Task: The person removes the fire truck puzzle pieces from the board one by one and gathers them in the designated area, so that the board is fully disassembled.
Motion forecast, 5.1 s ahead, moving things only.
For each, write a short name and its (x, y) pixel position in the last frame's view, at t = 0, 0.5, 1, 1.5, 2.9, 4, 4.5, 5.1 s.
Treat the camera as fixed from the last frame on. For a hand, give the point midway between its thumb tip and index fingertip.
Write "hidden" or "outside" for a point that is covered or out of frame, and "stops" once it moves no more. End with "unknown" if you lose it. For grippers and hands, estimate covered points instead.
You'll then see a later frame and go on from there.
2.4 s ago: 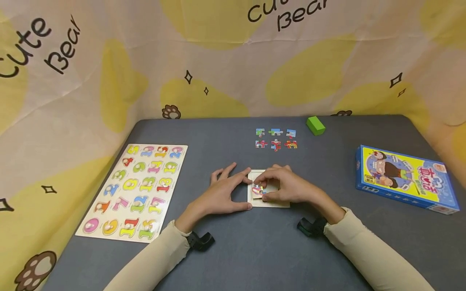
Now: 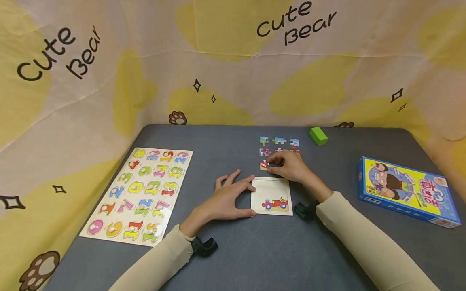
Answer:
red edge puzzle piece with blue wheel: (269, 205) (269, 205) (269, 205) (269, 205) (270, 203) (270, 200) (277, 183) (283, 170)
right hand: (266, 167) (267, 166) (270, 180) (269, 200) (271, 205) (269, 201) (275, 184) (281, 170)

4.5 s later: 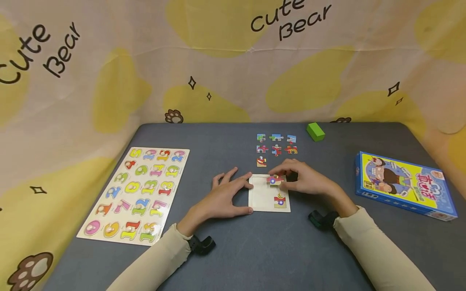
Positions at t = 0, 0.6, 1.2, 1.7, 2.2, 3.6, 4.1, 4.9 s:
red edge puzzle piece with blue wheel: (274, 180) (280, 167) (278, 165) stops
right hand: (272, 181) (278, 167) (278, 164) (280, 165) (279, 164) (274, 203) stops

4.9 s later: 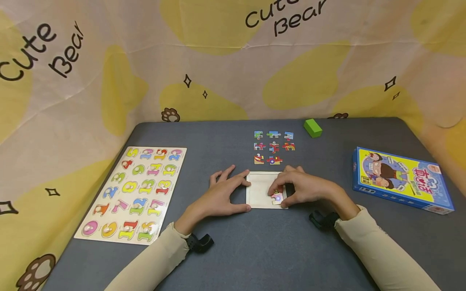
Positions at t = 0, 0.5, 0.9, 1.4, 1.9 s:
red and yellow corner puzzle piece with wheel: (277, 196) (277, 194) (283, 176) (291, 163) (290, 160)
right hand: (273, 202) (273, 199) (279, 178) (287, 164) (286, 160)

